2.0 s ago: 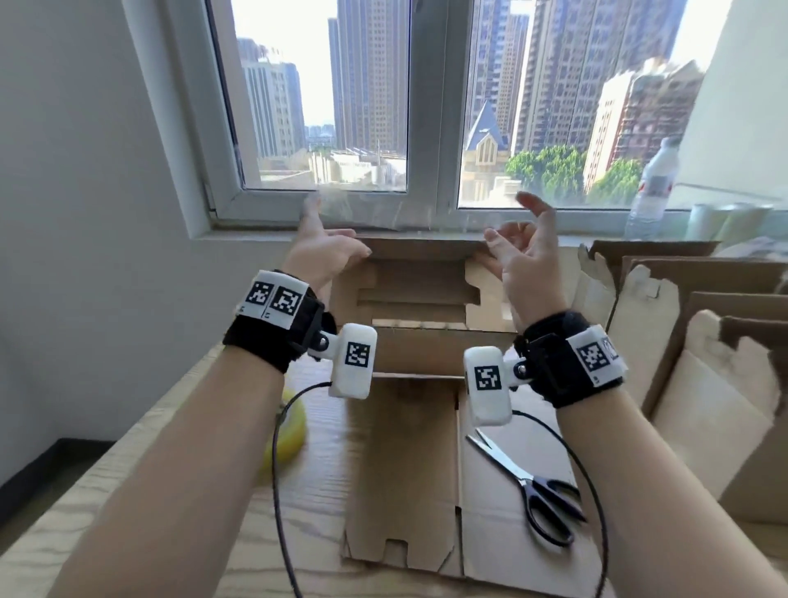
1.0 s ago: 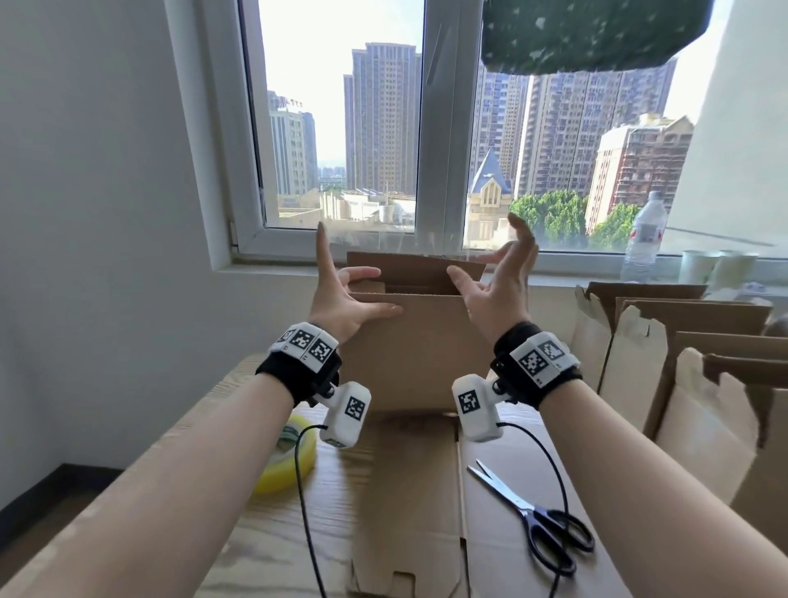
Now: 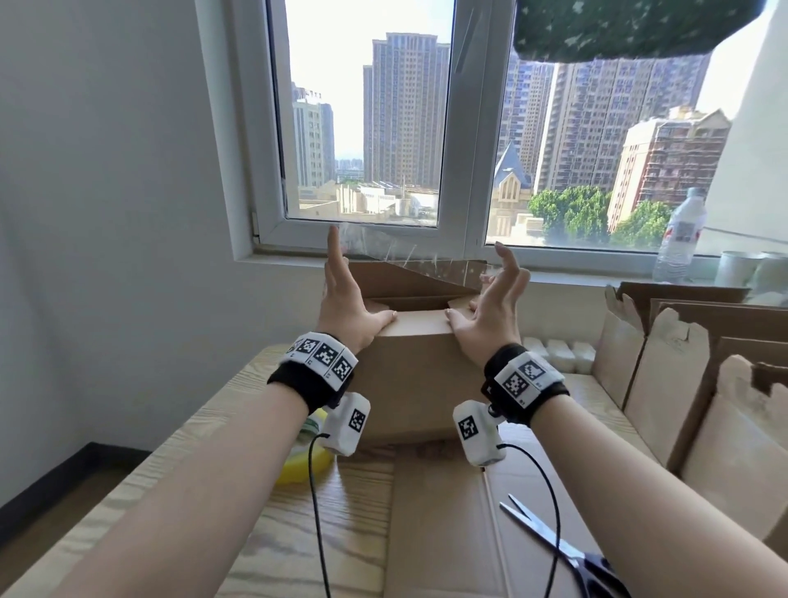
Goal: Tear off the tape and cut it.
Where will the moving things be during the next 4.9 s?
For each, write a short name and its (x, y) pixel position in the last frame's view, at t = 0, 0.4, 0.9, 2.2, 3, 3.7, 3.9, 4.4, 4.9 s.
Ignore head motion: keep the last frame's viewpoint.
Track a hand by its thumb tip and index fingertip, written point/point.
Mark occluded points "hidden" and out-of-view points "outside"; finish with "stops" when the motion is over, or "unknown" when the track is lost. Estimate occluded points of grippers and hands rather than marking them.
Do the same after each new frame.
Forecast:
brown cardboard box: (412, 360) (418, 369) (422, 369) (450, 392) (448, 394) (455, 390) (460, 390) stops
strip of clear tape: (416, 256) (428, 256) (420, 263) (440, 314) (436, 329) (439, 321) (445, 325) (451, 316) (455, 320)
left hand: (395, 315)/(332, 228) (402, 312)/(341, 229) (399, 313)/(329, 241) (422, 353)/(381, 310) (376, 322)/(379, 330) (409, 344)/(378, 316) (408, 348)/(380, 318) (407, 348)/(385, 318) (413, 346)/(392, 316)
right hand: (457, 309)/(487, 247) (452, 305)/(505, 249) (480, 295)/(499, 254) (472, 307)/(503, 301) (493, 325)/(503, 308) (507, 335)/(501, 306) (513, 332)/(511, 308) (525, 318)/(531, 301) (529, 326)/(541, 305)

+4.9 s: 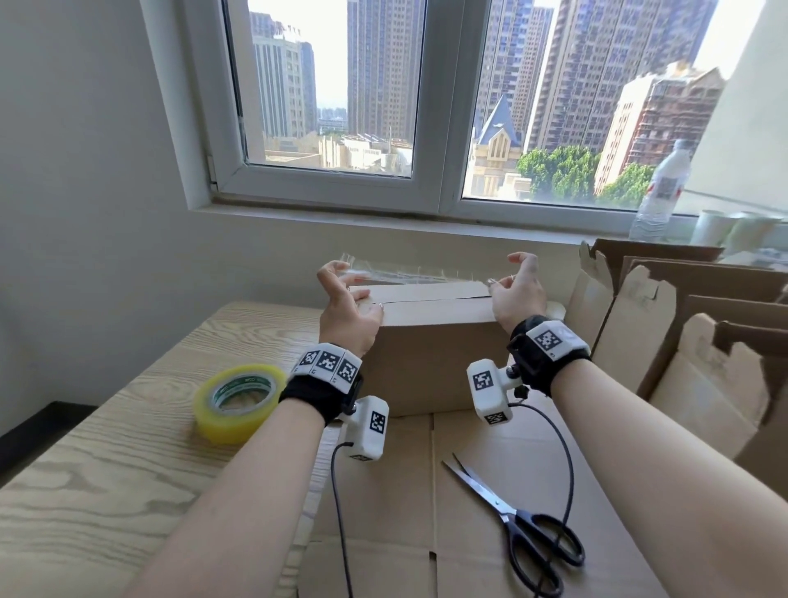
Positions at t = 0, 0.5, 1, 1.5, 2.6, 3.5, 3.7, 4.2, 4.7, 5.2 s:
strip of clear tape: (419, 275) (407, 277) (407, 292) (406, 297) (417, 300) (429, 296) (427, 300) (433, 300) stops
left hand: (372, 302)/(348, 269) (373, 305)/(343, 275) (337, 274)/(340, 285) (338, 304)/(341, 304) (369, 296)/(352, 289) (440, 306)/(388, 285) (455, 308)/(416, 288) (465, 309)/(437, 289) (478, 311)/(459, 285) (502, 310)/(476, 293)
right hand: (496, 283)/(510, 260) (473, 272)/(485, 260) (470, 281)/(478, 267) (473, 287)/(481, 268) (477, 290)/(481, 271) (486, 282)/(494, 268) (488, 284)/(500, 267) (497, 282)/(509, 278) (510, 288)/(513, 278) (516, 295)/(516, 289)

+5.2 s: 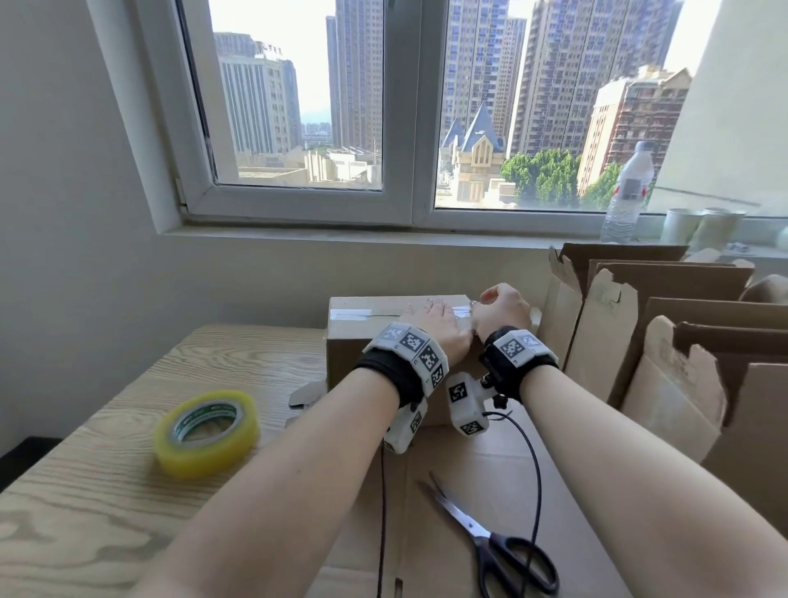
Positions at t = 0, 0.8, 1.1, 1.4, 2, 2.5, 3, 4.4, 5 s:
brown cardboard box: (404, 358) (404, 357) (404, 358) (405, 359) (415, 360) (400, 364) (420, 260) (470, 341) (473, 335)
left hand: (468, 322)/(444, 304) (462, 326)/(457, 306) (466, 323)/(457, 306) (462, 325)/(452, 305) (428, 320)/(413, 311) (356, 320)/(325, 318) (316, 183)/(316, 211) (462, 310)/(465, 259) (449, 318)/(454, 301)
right hand: (484, 305)/(484, 299) (479, 312)/(467, 316) (476, 314)/(468, 329) (466, 320)/(457, 328) (477, 325)/(471, 337) (481, 323)/(470, 335) (525, 211)/(519, 226) (487, 329)/(495, 266) (497, 281)/(506, 289)

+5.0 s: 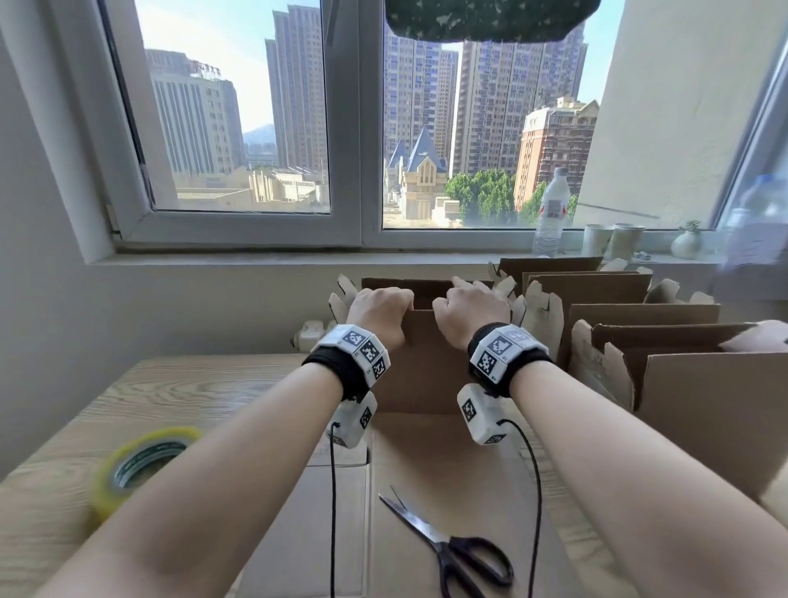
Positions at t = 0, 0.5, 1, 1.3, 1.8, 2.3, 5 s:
brown cardboard box: (424, 349) (417, 341) (435, 332) (436, 330) (444, 316) (442, 319) (406, 569)
foldable brown cardboard box: (400, 515) (400, 515) (400, 515) (400, 515) (400, 515) (400, 515) (342, 471)
black-handled scissors: (447, 545) (447, 545) (447, 545) (447, 545) (447, 545) (447, 545) outside
left hand: (400, 334)/(404, 318) (399, 330)/(406, 313) (421, 317)/(412, 301) (415, 300)/(397, 302) (403, 301)/(404, 290) (405, 311)/(382, 257) (223, 431)/(233, 434)
right hand: (442, 297)/(451, 304) (426, 292)/(444, 280) (451, 314)/(467, 306) (454, 314)/(480, 303) (482, 304)/(490, 287) (481, 316)/(499, 266) (491, 486)/(521, 450)

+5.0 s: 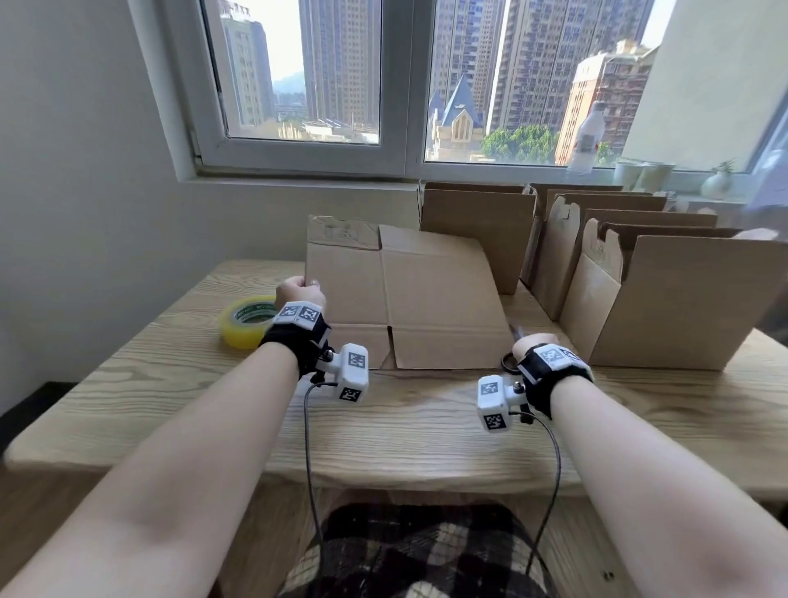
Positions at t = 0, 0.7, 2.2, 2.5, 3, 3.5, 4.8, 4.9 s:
foldable brown cardboard box: (404, 296) (354, 285) (363, 268) (372, 257) (359, 224) (372, 234) (398, 264) (398, 265)
black-handled scissors: (516, 351) (476, 328) stops
left hand: (313, 285)/(319, 289) (254, 290)/(265, 291) (306, 279)/(291, 262) (300, 252)/(299, 249) (256, 169)/(254, 184) (272, 144)/(297, 156) (339, 189)/(336, 228) (335, 197)/(331, 218)
right hand: (505, 346)/(532, 327) (444, 306)/(471, 306) (432, 266)/(432, 256) (435, 262)/(431, 265) (399, 218)/(420, 193) (418, 182)/(442, 173) (466, 202)/(482, 246) (468, 206)/(483, 251)

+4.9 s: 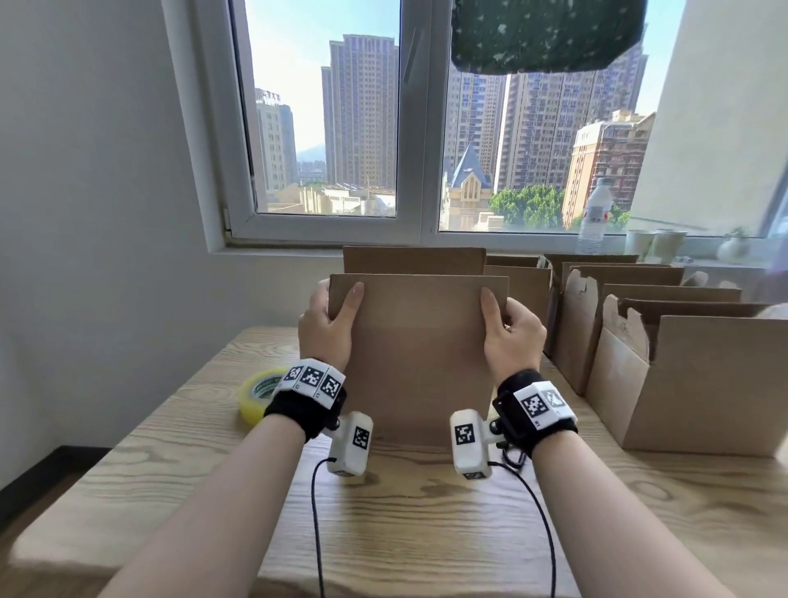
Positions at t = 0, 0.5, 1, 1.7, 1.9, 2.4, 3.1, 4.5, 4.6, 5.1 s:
foldable brown cardboard box: (419, 348) (415, 316) (396, 335) (389, 351) (395, 348) (411, 345) (407, 352) (417, 361) (411, 361) (418, 357)
left hand: (358, 283)/(353, 302) (318, 282)/(356, 299) (351, 358)/(352, 340) (354, 358)/(315, 320) (355, 356)/(298, 311) (350, 293)/(309, 254) (371, 322)/(329, 290) (388, 324)/(376, 309) (388, 323)/(377, 310) (384, 325)/(383, 313)
right hand: (487, 291)/(504, 334) (519, 267)/(479, 282) (503, 351)/(449, 352) (442, 368)/(453, 350) (447, 360)/(471, 327) (451, 306)/(489, 261) (450, 327)/(474, 268) (453, 323)/(450, 327) (444, 319)/(450, 325) (363, 291)/(358, 307)

